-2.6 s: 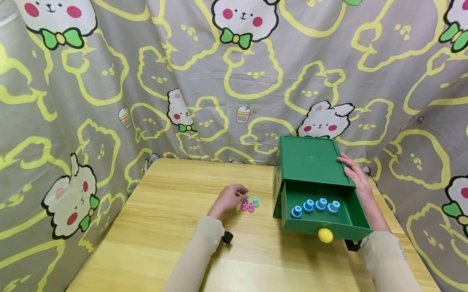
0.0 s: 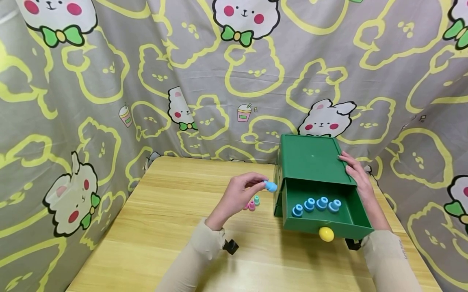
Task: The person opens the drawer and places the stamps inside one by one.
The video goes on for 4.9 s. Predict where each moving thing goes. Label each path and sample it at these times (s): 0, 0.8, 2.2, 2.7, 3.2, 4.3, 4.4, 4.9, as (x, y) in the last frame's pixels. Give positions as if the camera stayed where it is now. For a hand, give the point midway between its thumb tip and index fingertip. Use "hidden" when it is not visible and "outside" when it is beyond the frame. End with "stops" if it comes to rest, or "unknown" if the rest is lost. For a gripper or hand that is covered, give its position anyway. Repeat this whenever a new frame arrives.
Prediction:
blue stamp: (271, 187) (302, 193) (321, 206) (319, 210) (318, 213) (322, 217) stops
left hand: (268, 184) (299, 191) (320, 208) (320, 211) (319, 215) (319, 214) stops

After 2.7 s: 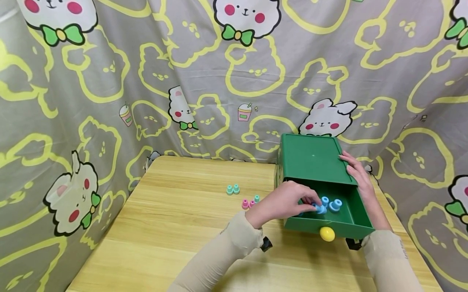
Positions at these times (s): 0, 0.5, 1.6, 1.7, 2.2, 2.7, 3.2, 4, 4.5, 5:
left hand: (321, 211) (319, 215) (320, 214) (320, 214) (320, 210) (316, 209) (321, 232) (336, 245) (337, 239) (336, 236)

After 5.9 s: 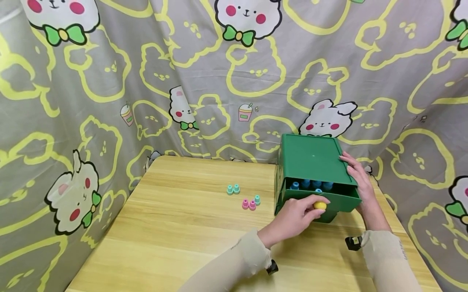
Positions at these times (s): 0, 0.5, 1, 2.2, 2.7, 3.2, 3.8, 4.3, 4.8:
green top drawer with yellow knob: (320, 195) (317, 191) (316, 188) (313, 183) stops
left hand: (330, 208) (328, 198) (326, 195) (323, 189) (318, 209) (313, 204) (315, 203) (315, 205) (316, 210)

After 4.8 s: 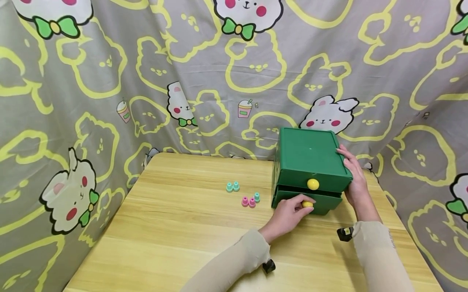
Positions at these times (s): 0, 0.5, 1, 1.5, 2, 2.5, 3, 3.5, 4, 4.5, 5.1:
green middle drawer with yellow knob: (308, 200) (309, 202) (310, 205) (311, 210) (311, 212) stops
left hand: (317, 208) (318, 215) (320, 222) (322, 231) (322, 236) (323, 243) (320, 248) (279, 218) (250, 196) (248, 201) (249, 204)

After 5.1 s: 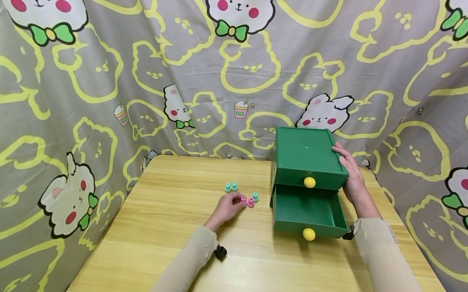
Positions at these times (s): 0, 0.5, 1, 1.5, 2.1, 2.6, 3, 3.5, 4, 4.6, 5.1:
pink stamp: (244, 200) (242, 193) (252, 188) (273, 189) (299, 194) (308, 199) (310, 203) (309, 205) stops
left hand: (247, 204) (246, 196) (256, 190) (278, 192) (304, 199) (313, 205) (315, 208) (314, 210) (311, 211) (311, 211) (314, 208)

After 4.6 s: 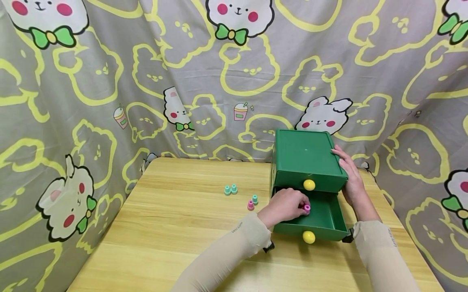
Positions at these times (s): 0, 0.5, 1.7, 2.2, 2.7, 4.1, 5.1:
pink stamp: (251, 206) (251, 206) (251, 206) (251, 206) (251, 206) (253, 208) (259, 193)
left hand: (311, 214) (313, 210) (284, 193) (259, 190) (250, 195) (257, 210) (262, 194)

